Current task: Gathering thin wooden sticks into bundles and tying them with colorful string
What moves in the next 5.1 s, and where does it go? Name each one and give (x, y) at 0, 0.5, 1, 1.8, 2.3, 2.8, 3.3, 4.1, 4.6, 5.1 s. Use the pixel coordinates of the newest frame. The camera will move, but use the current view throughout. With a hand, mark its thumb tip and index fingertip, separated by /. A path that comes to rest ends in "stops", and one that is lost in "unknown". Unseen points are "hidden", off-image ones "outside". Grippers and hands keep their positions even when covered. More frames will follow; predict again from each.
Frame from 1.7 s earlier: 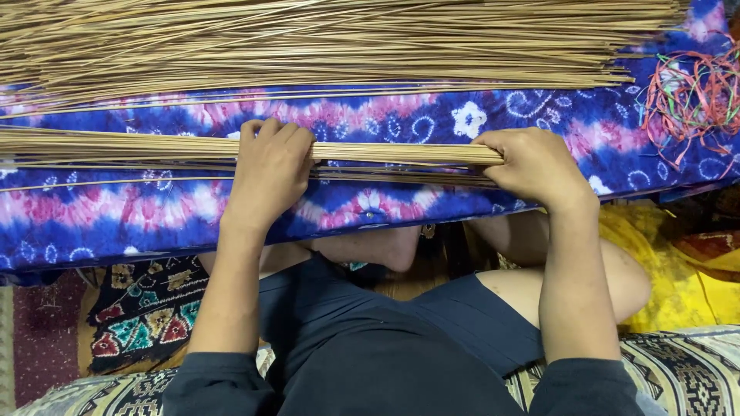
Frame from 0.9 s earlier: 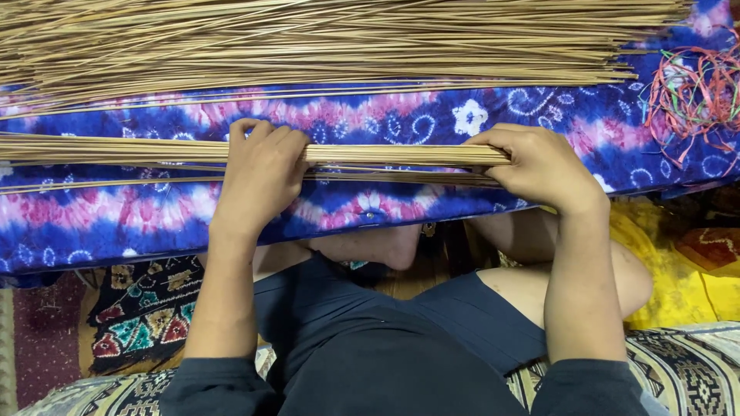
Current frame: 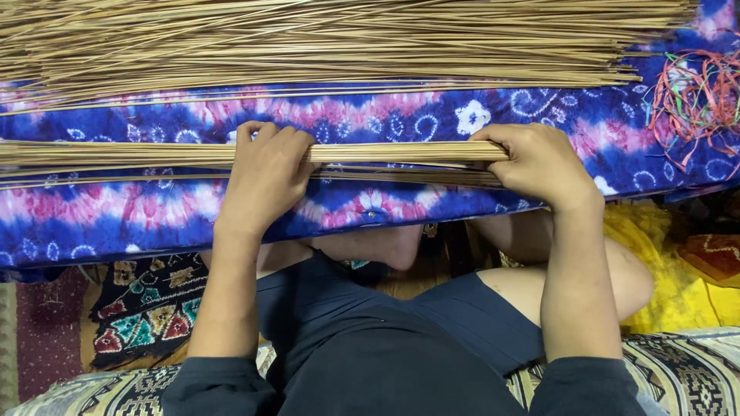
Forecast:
right hand: (501, 169)/(474, 148) (500, 169)/(484, 152) (507, 171)/(504, 163) (488, 180)/(477, 156) (492, 172)/(487, 162) (491, 171)/(485, 158) (495, 172)/(490, 160) (497, 169)/(495, 161) (499, 171)/(488, 160) (497, 171)/(487, 154)

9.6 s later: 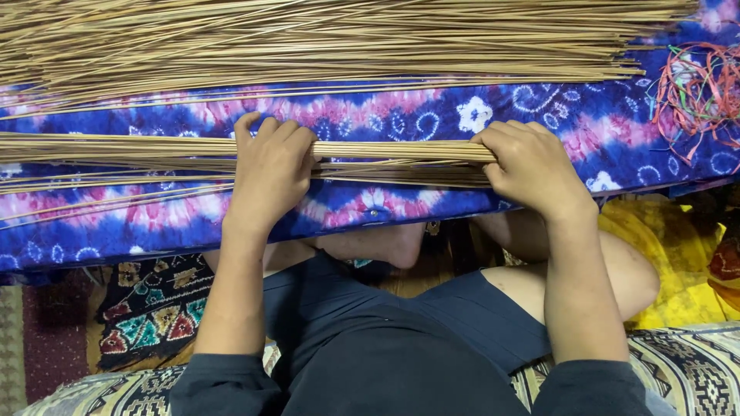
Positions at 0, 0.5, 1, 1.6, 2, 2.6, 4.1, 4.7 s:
right hand: (494, 163)/(485, 153) (495, 164)/(481, 150) (486, 169)/(479, 154) (493, 167)/(476, 147) (486, 169)/(471, 156) (484, 167)/(476, 155) (491, 166)/(478, 147) (485, 170)/(469, 148)

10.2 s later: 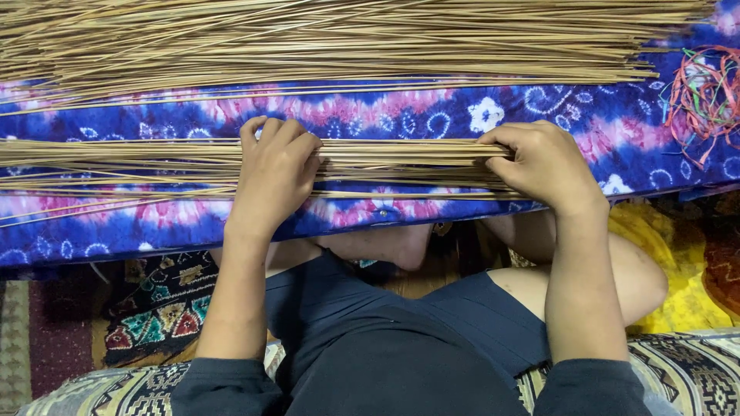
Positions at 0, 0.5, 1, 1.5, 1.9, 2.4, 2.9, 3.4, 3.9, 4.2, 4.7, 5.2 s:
bundle of thin wooden sticks: (267, 164) (264, 165) (266, 163) (267, 165) (268, 168) (269, 169) (265, 171) (258, 174) (247, 177) (245, 178) (246, 179) (251, 180)
left hand: (320, 160)/(317, 152) (317, 156)/(318, 148) (318, 154)/(315, 146) (317, 157)/(312, 151) (307, 159)/(308, 156) (312, 164)/(308, 155) (316, 166)/(309, 155) (312, 167)/(309, 156) stops

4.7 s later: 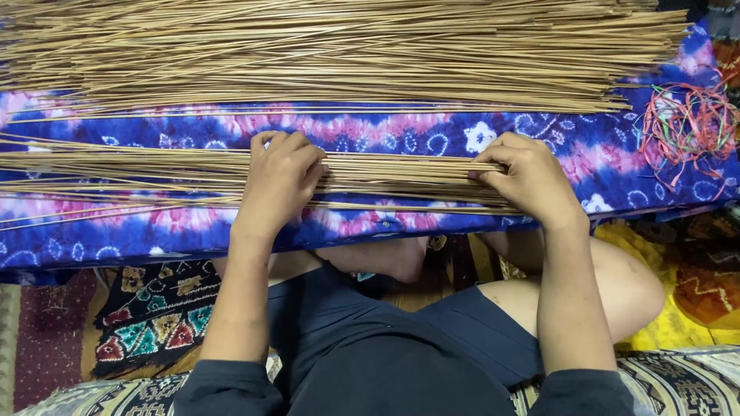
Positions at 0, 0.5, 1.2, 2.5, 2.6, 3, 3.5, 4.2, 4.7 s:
bundle of thin wooden sticks: (264, 177) (268, 178) (270, 178) (272, 175) (273, 175) (274, 173) (273, 176) (279, 173) (279, 173)

